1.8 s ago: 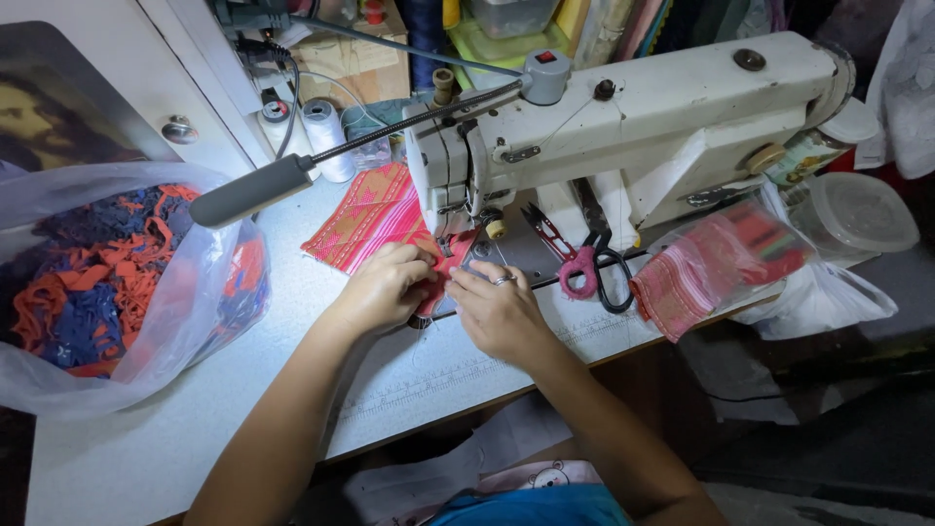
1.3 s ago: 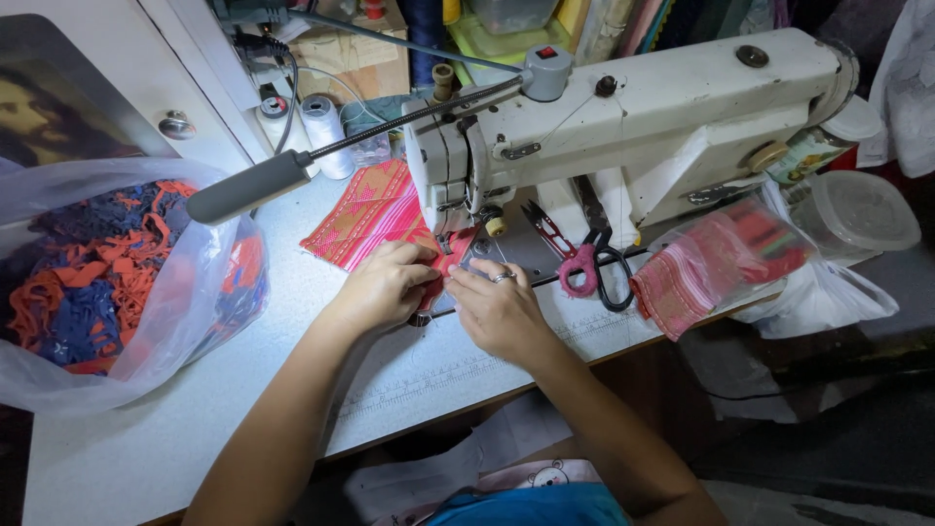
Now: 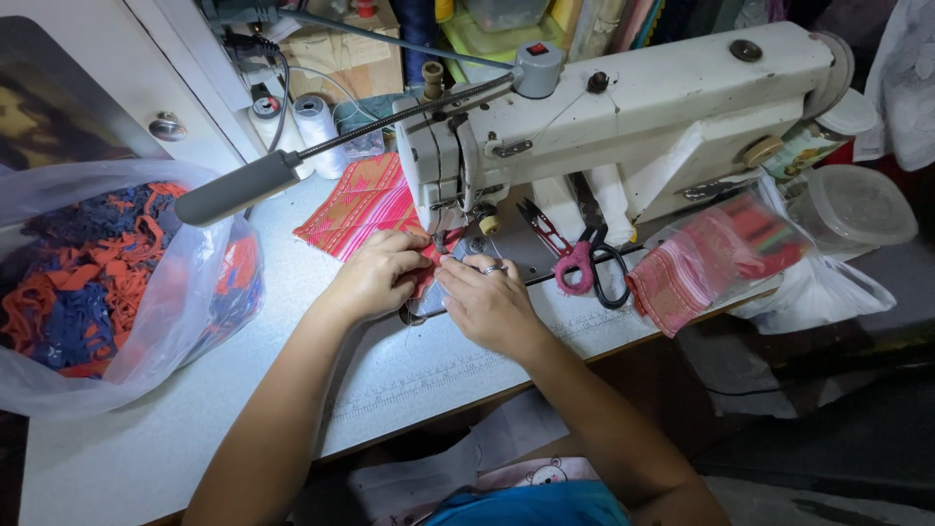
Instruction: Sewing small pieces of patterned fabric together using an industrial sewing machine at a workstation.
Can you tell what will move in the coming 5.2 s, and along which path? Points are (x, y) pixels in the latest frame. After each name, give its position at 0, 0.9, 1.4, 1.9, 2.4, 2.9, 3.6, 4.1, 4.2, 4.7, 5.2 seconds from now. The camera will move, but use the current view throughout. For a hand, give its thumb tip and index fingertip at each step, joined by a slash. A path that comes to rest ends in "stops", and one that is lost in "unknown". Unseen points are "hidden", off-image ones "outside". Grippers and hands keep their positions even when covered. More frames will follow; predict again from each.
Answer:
pink patterned fabric piece: (374, 212) (372, 212) (373, 239) (400, 307) (386, 304) (398, 307) stops
left hand: (414, 281)/(426, 269) (401, 251)/(411, 234) (389, 285)/(387, 258) (437, 317)/(428, 269) (448, 310)/(433, 272) (452, 310)/(438, 272) (460, 309)/(442, 270) (455, 312)/(439, 268) (458, 315)/(442, 272) (458, 311)/(442, 270) (443, 312)/(444, 277)
right hand: (451, 299)/(437, 274) (447, 298)/(437, 273) (475, 282)/(458, 271) (478, 280)/(475, 260) (467, 281)/(461, 263) (550, 260)/(538, 241) (865, 23)/(846, 70) (852, 76)/(842, 81) (850, 65)/(843, 75) (838, 97)/(827, 108) (656, 223)/(657, 212)

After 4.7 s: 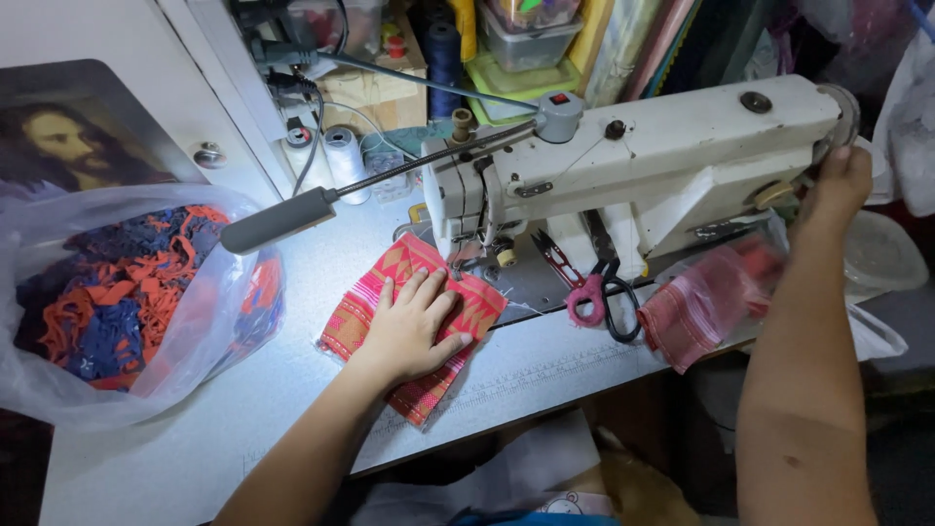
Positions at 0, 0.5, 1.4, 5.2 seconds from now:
left hand: (469, 337)/(455, 295) (454, 337)/(456, 303) (458, 328)/(458, 313) outside
right hand: (843, 145)/(832, 155) (665, 261)/(666, 251) (502, 306)/(497, 302) (499, 356)/(480, 351)

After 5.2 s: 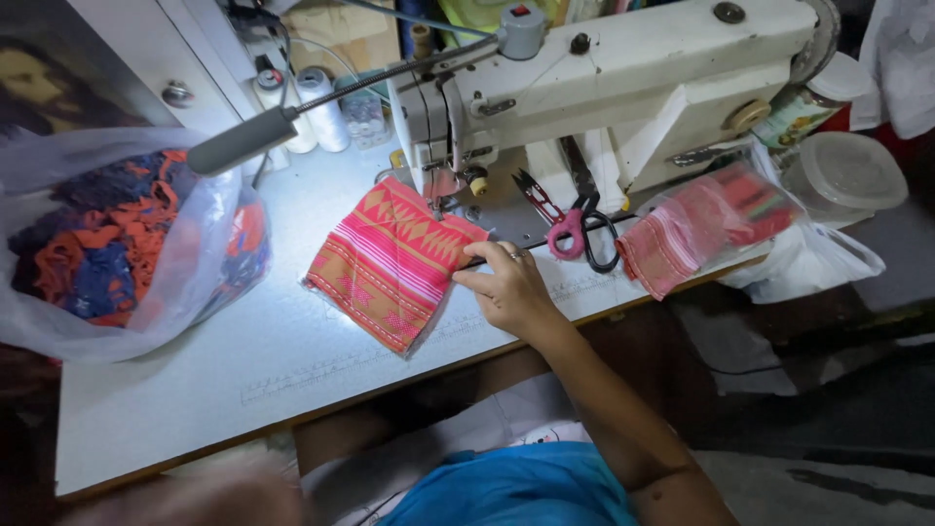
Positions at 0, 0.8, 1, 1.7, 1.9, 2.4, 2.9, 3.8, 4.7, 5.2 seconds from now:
pink patterned fabric piece: (394, 264) (390, 261) (392, 260) (393, 261) (392, 261) (390, 253) (385, 234) stops
left hand: (271, 450)/(276, 476) (438, 266)/(438, 247) (428, 263)/(432, 240) (429, 267)/(430, 237) (429, 267)/(430, 237) (427, 260)/(427, 231) (421, 236)/(421, 210) (420, 246)/(421, 216) (425, 254)/(431, 221) (426, 256)/(426, 223)
right hand: (477, 280)/(459, 276) (465, 274)/(443, 252) (461, 275)/(440, 254) (462, 274)/(443, 256) (463, 273)/(442, 255) (461, 267)/(442, 250) (457, 252)/(435, 230) (458, 242)/(442, 247) (454, 268)/(434, 270) (461, 257)/(441, 249)

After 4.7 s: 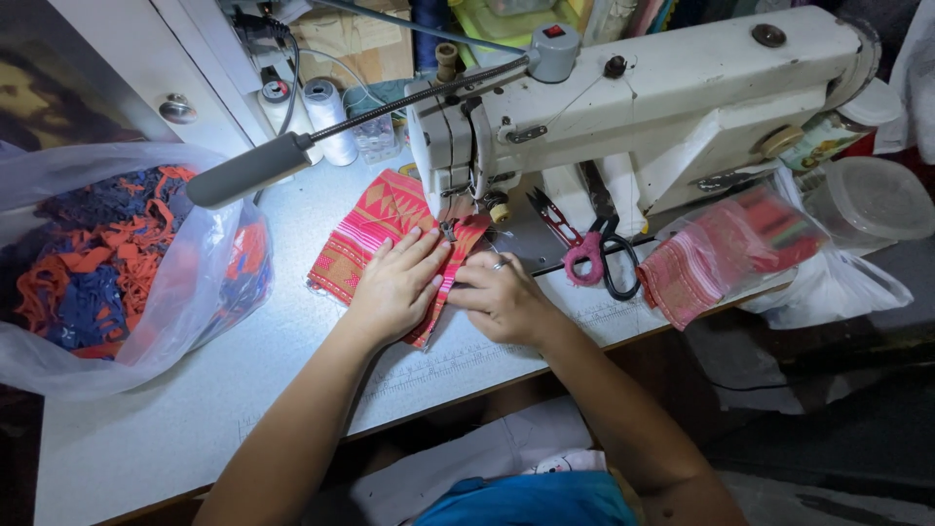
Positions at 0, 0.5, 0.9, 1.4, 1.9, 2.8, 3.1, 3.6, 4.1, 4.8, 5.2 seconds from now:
pink patterned fabric piece: (396, 256) (397, 255) (395, 253) (393, 247) (390, 237) (387, 239) (386, 240) (385, 238) (393, 237) (392, 238) (385, 238)
left hand: (443, 282)/(449, 245) (443, 283)/(443, 248) (442, 290)/(447, 259) (441, 278)/(445, 253) (438, 265)/(430, 234) (436, 280)/(416, 223) (435, 276)/(416, 225) (435, 269)/(412, 220) (413, 300)/(360, 214) (348, 231)/(355, 209) (420, 271)/(437, 246)
right hand: (474, 298)/(453, 300) (482, 286)/(460, 277) (482, 284)/(460, 275) (479, 279)/(458, 264) (476, 277)/(456, 254) stops

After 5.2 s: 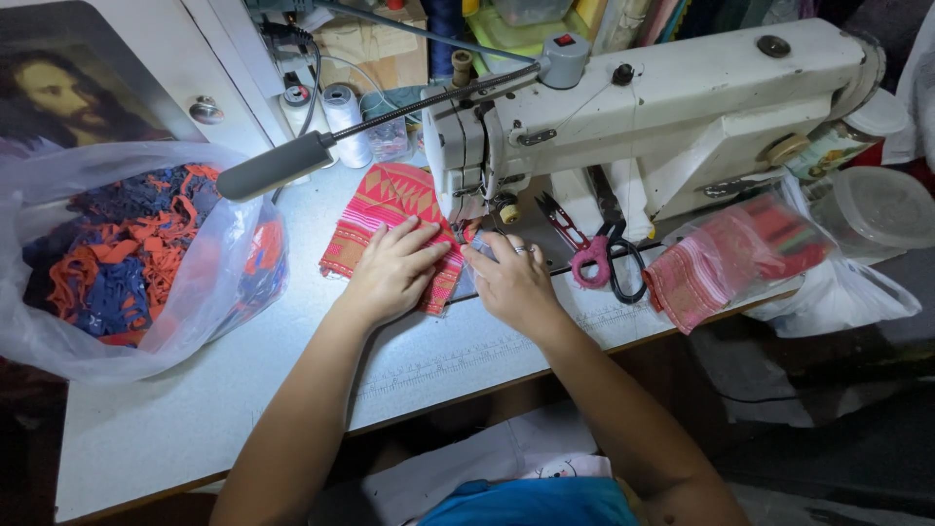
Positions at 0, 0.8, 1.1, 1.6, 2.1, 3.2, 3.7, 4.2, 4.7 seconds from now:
pink patterned fabric piece: (397, 238) (400, 243) (401, 245) (419, 279) (449, 288) (419, 266) (406, 251) (402, 250) (395, 244)
left hand: (431, 271)/(448, 247) (424, 266)/(436, 236) (427, 267)/(434, 241) (445, 268)/(425, 261) (459, 301)/(454, 253) (418, 278)/(437, 254) (442, 284)/(439, 238) (449, 279)/(448, 235) (445, 277)/(446, 232)
right hand: (484, 276)/(467, 257) (486, 274)/(467, 256) (472, 270)/(469, 253) (478, 284)/(474, 270) (509, 271)/(494, 253) (479, 314)/(474, 296) (529, 309)/(522, 295) (918, 12)/(911, 21) (898, 85)/(893, 84)

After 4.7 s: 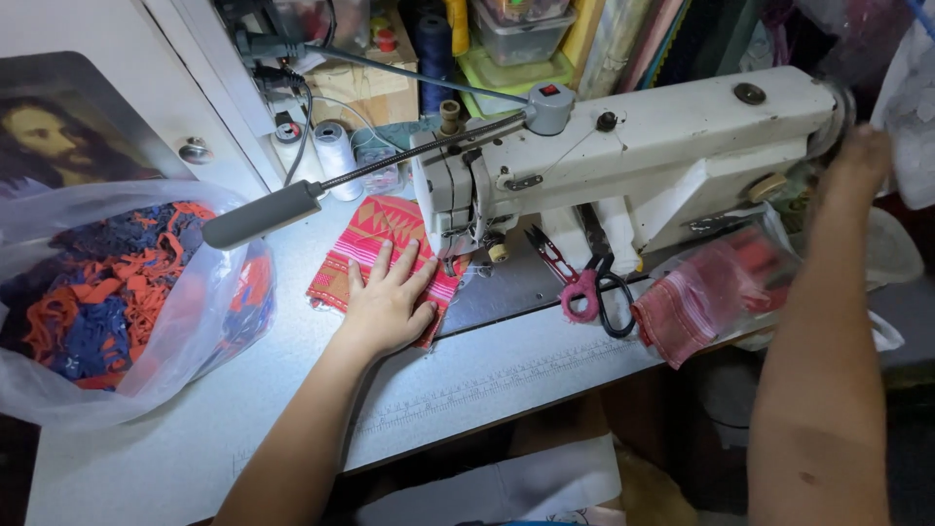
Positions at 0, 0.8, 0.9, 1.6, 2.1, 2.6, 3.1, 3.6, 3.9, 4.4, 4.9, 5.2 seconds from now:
pink patterned fabric piece: (384, 270) (385, 270) (385, 270) (388, 270) (390, 265) (389, 262) (388, 264) (387, 265) (391, 263) (402, 290) (416, 321) (425, 326)
left hand: (433, 303)/(435, 258) (436, 302)/(436, 257) (435, 306)/(437, 259) (430, 305)/(429, 252) (437, 310)/(448, 287) (438, 307)/(448, 283) (436, 303)/(449, 280) (437, 301)/(446, 277) (409, 284)/(416, 264) (400, 307)/(410, 294) (437, 341)/(441, 296) (447, 348)/(445, 300)
right hand: (864, 122)/(859, 120) (878, 128)/(866, 123) (869, 109)/(857, 110) (833, 141)/(826, 149) (529, 306)/(517, 292) (459, 321)/(449, 300) (459, 318)/(449, 296) (459, 314)/(449, 296) (462, 312)/(451, 298) (484, 296)/(469, 288) (474, 321)/(469, 305) (485, 311)/(477, 303)

